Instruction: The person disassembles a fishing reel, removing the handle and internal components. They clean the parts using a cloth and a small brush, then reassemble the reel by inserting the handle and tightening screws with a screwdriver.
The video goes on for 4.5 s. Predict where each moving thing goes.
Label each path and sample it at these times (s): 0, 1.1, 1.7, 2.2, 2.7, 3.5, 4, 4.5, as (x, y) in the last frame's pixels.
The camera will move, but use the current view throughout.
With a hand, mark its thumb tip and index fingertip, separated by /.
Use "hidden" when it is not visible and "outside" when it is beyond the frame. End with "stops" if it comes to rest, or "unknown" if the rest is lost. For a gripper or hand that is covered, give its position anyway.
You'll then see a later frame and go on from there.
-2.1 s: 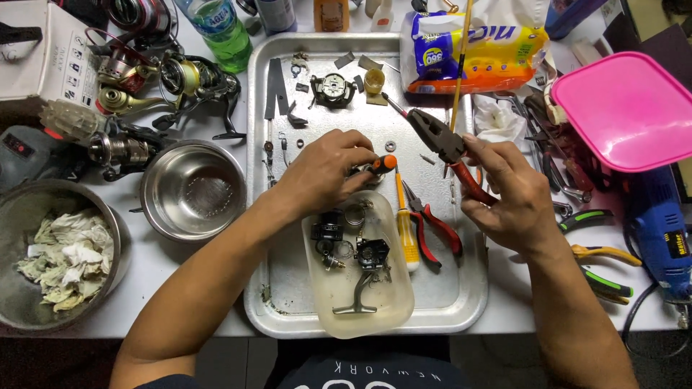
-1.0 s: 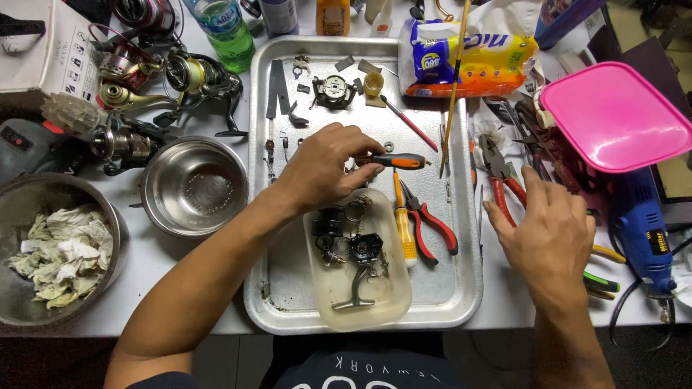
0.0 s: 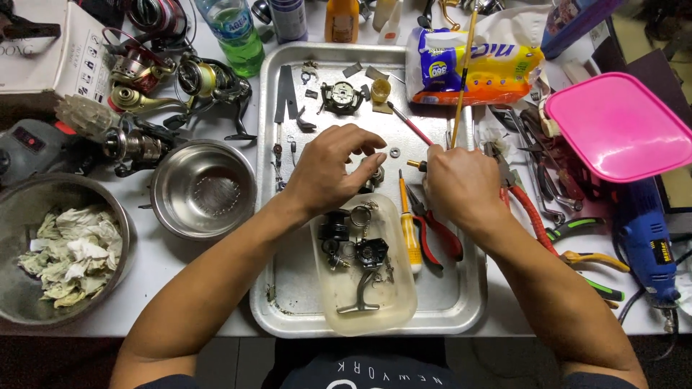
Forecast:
orange and black screwdriver: (423, 166) (398, 165) (420, 172) (524, 128) (510, 134) (502, 163) (499, 203) (470, 201)
black reel body housing: (372, 175) (372, 175) (372, 175) (369, 169) (370, 169) (361, 158) (349, 160) (354, 169)
left hand: (384, 156)/(386, 145) (373, 151)/(381, 156) (390, 172)/(384, 160) (383, 167)/(373, 149) (385, 175)/(372, 151) (371, 179)/(378, 138) (346, 169)/(356, 133) (355, 178)/(366, 144)
right hand: (438, 183)/(442, 171) (392, 170)/(384, 157) (405, 183)/(395, 162) (497, 133)/(519, 125) (500, 135)/(509, 135) (496, 162)/(509, 159) (498, 160)/(523, 181) (469, 166)/(482, 176)

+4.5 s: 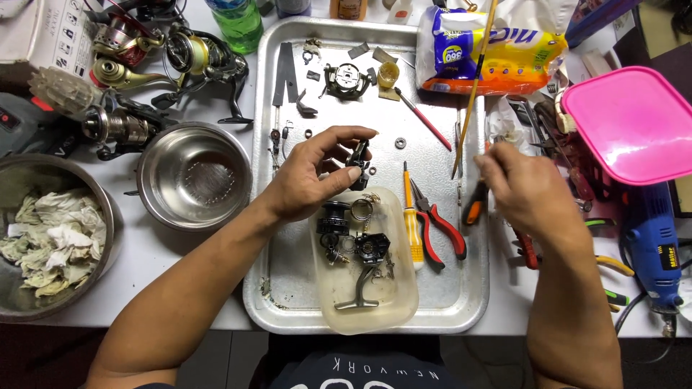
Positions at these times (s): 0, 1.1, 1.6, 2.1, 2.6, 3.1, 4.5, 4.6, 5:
large red-handled combination pliers: (523, 240) (518, 179) (547, 186) (532, 201) (493, 251) stops
orange and black screwdriver: (477, 199) (491, 206) (491, 206) (491, 206) (491, 206) (491, 206) (491, 206) (491, 206) hidden
black reel body housing: (358, 163) (363, 164) (363, 163) (357, 164) (357, 166) (357, 176) (339, 143) (337, 142) (357, 130)
left hand: (358, 173)/(372, 136) (356, 172)/(375, 138) (356, 173)/(374, 137) (355, 172)/(371, 136) (348, 168)/(363, 126) (346, 183)/(370, 143) (329, 128)/(344, 111) (330, 127)/(340, 108) (322, 122)/(315, 108)
right hand: (479, 162)/(492, 173) (508, 201)/(534, 171) (532, 200)/(566, 176) (517, 212)/(551, 210) (504, 153)/(517, 131) (512, 131)/(527, 108) (368, 143)/(369, 125) (371, 134)/(363, 128) (378, 125)/(376, 124)

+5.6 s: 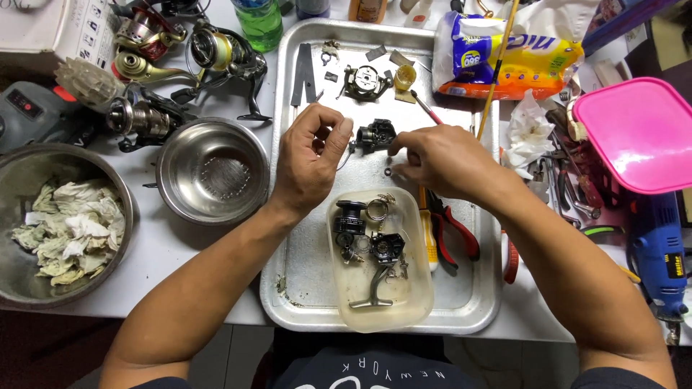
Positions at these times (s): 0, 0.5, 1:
left hand: (348, 120)/(345, 136) (363, 135)/(360, 135) (380, 174)/(378, 140)
right hand: (401, 167)/(398, 157) (390, 160)/(388, 155) (394, 166)/(390, 167)

